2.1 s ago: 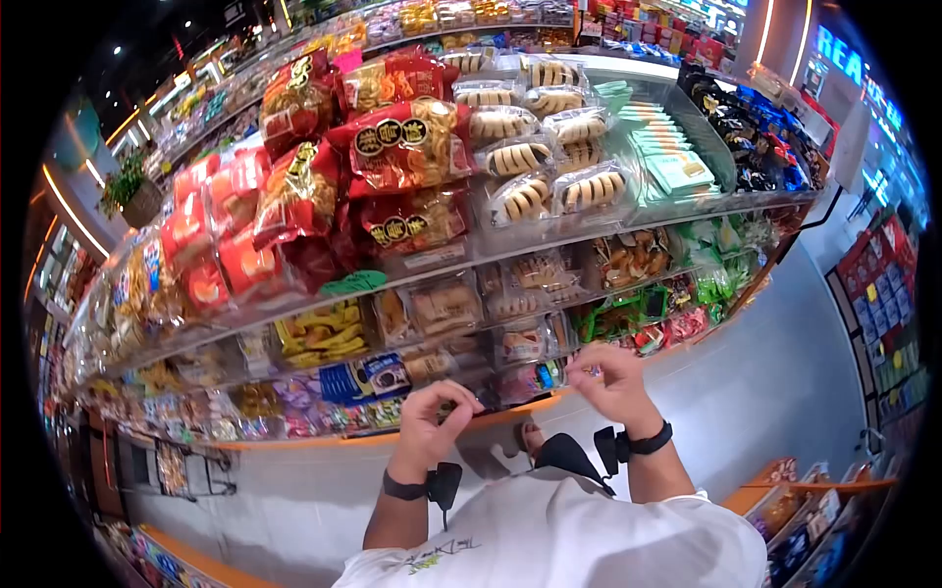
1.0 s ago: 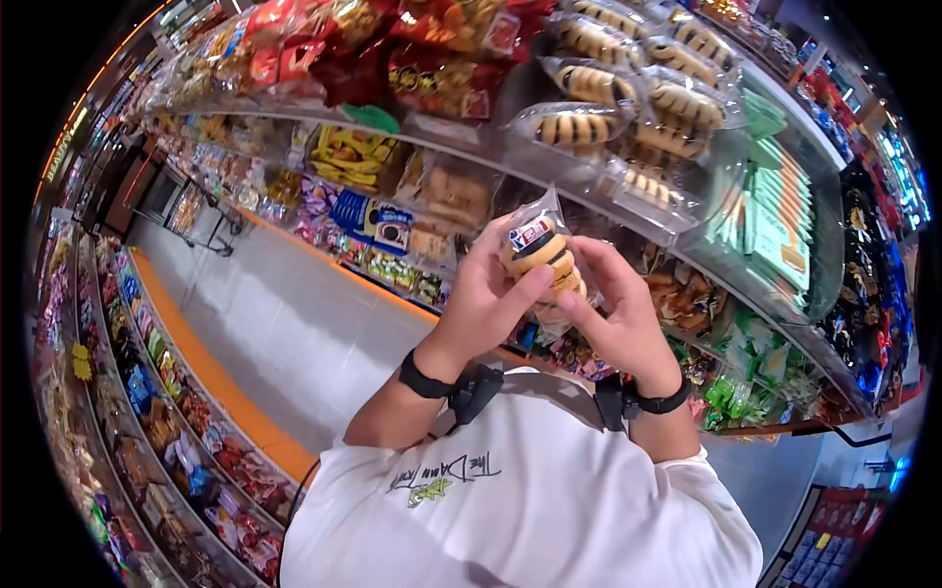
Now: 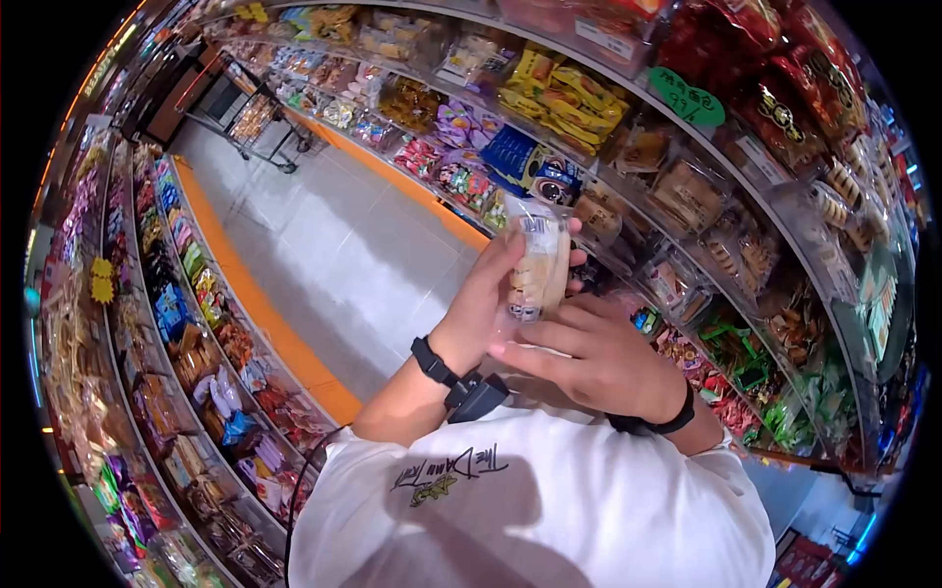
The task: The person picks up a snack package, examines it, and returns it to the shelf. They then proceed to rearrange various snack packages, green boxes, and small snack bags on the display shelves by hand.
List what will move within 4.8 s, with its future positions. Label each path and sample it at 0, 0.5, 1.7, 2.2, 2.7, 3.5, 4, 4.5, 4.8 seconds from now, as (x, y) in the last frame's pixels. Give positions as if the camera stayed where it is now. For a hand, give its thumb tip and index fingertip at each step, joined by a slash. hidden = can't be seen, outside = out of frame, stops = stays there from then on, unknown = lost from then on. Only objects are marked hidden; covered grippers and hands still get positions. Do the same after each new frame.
striped bread in clear wrapper: (536, 262) (587, 279) (538, 283) (566, 273) (676, 283) (549, 308) (537, 290) (665, 322) (721, 330)
left hand: (517, 230)/(554, 210) (543, 226)/(601, 214) (520, 297)/(530, 230) (544, 268)/(562, 191) (692, 305)/(679, 238) (536, 287)/(544, 264) (529, 283)/(532, 256) (652, 286)/(655, 274) (735, 329)/(724, 296)
right hand: (551, 366)/(512, 346) (644, 325)/(640, 314) (605, 306)/(603, 296) (623, 333)/(622, 323) (690, 328)/(680, 320) (589, 351)/(571, 276) (577, 299)/(571, 269) (702, 330)/(694, 311) (739, 351)/(732, 342)

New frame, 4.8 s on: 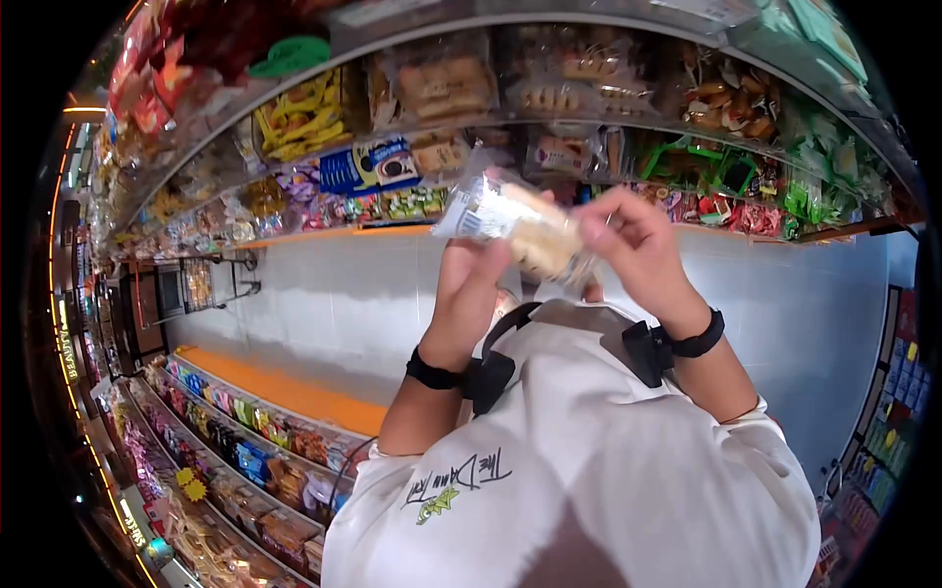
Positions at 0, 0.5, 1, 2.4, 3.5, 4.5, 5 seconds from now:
striped bread in clear wrapper: (523, 228) (653, 246) (638, 188) (299, 393) (356, 260) (670, 186) (643, 208)
left hand: (502, 234)/(508, 177) (606, 182)/(657, 197) (574, 204)/(614, 181) (304, 425)/(283, 373) (315, 256)/(358, 218) (643, 167)/(643, 150) (597, 195)/(620, 166)
right hand: (583, 228)/(574, 219) (706, 194)/(680, 184) (706, 168)/(680, 108) (287, 356)/(293, 333) (406, 333)/(403, 326) (713, 249)/(697, 260) (691, 292)/(694, 291)

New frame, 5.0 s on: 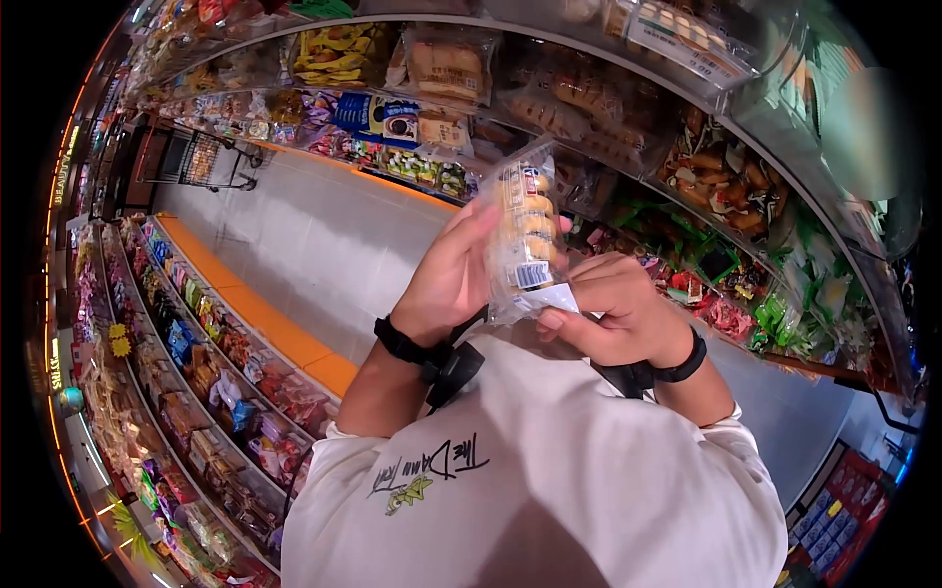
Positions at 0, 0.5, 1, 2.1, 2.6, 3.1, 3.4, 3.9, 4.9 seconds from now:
striped bread in clear wrapper: (527, 228) (506, 205) (508, 140) (377, 123) (496, 146) (458, 144) (419, 146) (392, 158) (462, 154)
left hand: (486, 201)/(534, 187) (484, 237)/(489, 155) (508, 173)/(484, 89) (351, 154)/(372, 84) (481, 182)/(491, 101) (438, 176)/(445, 103) (396, 174)/(412, 105) (362, 178)/(391, 116) (436, 182)/(461, 113)
right hand: (539, 323)/(549, 326) (623, 248)/(605, 247) (618, 90)/(640, 54) outside outside outside outside outside outside

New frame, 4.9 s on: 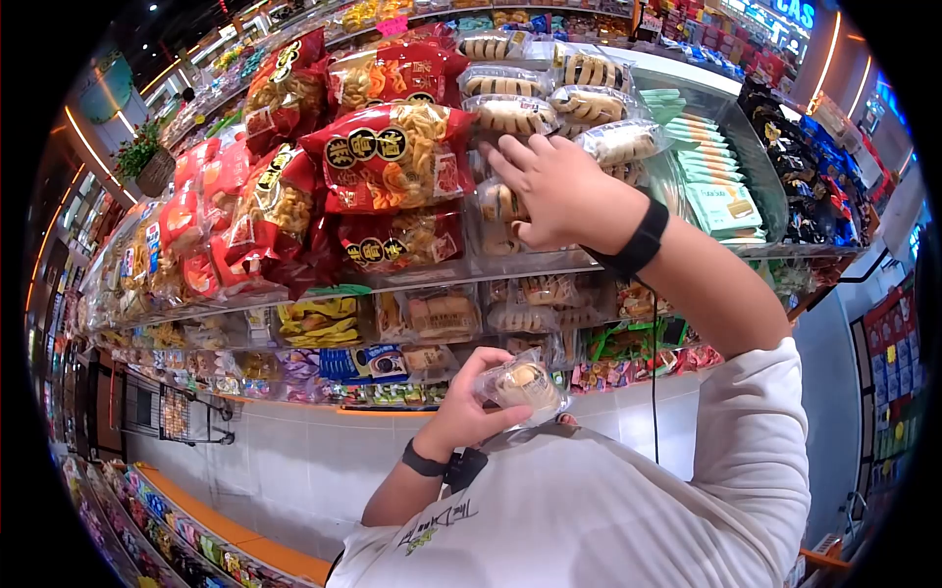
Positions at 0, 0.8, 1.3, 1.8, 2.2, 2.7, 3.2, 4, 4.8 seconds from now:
striped bread in clear wrapper: (524, 387) (511, 203) (511, 196) (512, 177) (512, 163) (557, 183) (552, 188) (524, 192) (517, 190)
striped bread in clear wrapper: (500, 213) (544, 225) (569, 232) (560, 218) (536, 221) (541, 218) (537, 223) (537, 234) (527, 227)
striped bread in clear wrapper: (621, 143) (621, 143) (621, 143) (621, 143) (621, 143) (621, 143) (621, 143) (621, 143) (624, 167)
left hand: (529, 413)/(514, 362) (531, 220)/(488, 173) (608, 281)/(607, 225) (599, 248)/(599, 191) (554, 242)/(569, 184) (559, 230)/(544, 190) (554, 242)/(549, 206) (524, 250)/(547, 212) (547, 273)/(535, 211)
right hand: (524, 223)/(498, 151) (541, 196)/(534, 169) (549, 191)/(534, 166) (551, 177)/(532, 162) (551, 180)/(543, 171) (553, 145)/(541, 141) (590, 223)/(587, 200) (579, 226)/(578, 215) (578, 220)/(572, 203)

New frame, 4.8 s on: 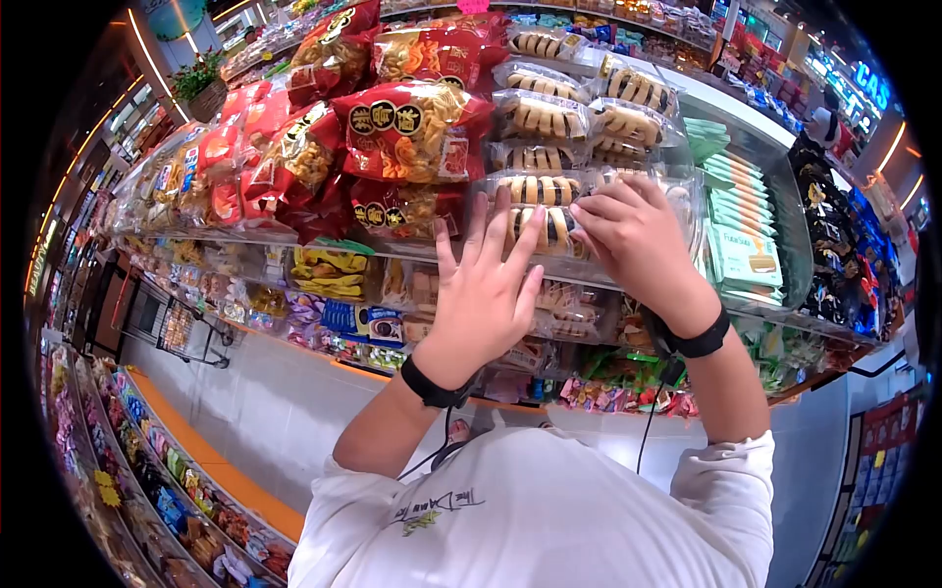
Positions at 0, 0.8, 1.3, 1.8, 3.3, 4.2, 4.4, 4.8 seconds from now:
striped bread in clear wrapper: (652, 191) (633, 180) (626, 189) (683, 191) (700, 227) (700, 245) (688, 242) (629, 232)
left hand: (538, 276)/(540, 212) (519, 300)/(522, 271) (558, 282)/(558, 212) (576, 281)/(590, 216) (579, 224)/(579, 223) (586, 244)/(618, 220) (564, 258)/(591, 193) (565, 288)/(558, 222)
right hand: (583, 231)/(581, 213) (585, 237)/(577, 209) (605, 240)/(576, 199) (696, 226)/(709, 173) (703, 273)/(738, 228) (703, 284)/(736, 239) (691, 283)/(717, 234) (637, 269)/(649, 213)

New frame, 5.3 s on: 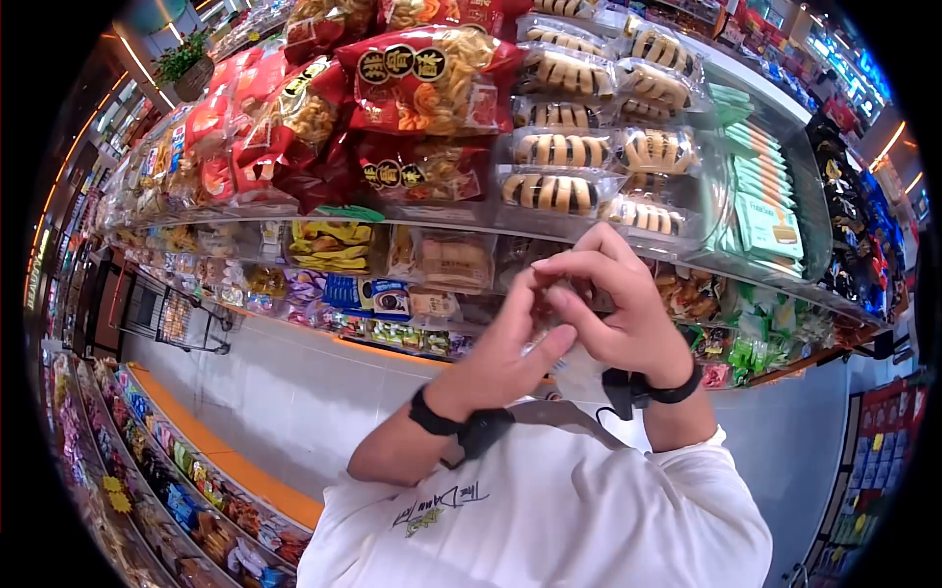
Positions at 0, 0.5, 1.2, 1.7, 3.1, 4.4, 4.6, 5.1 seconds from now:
striped bread in clear wrapper: (562, 298) (448, 334) (399, 332) (532, 351) (594, 360) (418, 382) (473, 379) (622, 377)
left hand: (572, 336)/(565, 265) (389, 296)/(407, 252) (367, 296)/(429, 295) (471, 304)/(553, 313) (588, 420)/(624, 410) (405, 413)/(418, 355) (460, 406)/(462, 345) (624, 377)/(613, 333)
right hand: (559, 302)/(543, 271) (490, 373)/(491, 313) (403, 358)/(403, 291) (548, 385)/(558, 310) (633, 371)/(609, 379) (448, 391)/(465, 333) (522, 382)/(533, 354) (620, 429)/(632, 374)

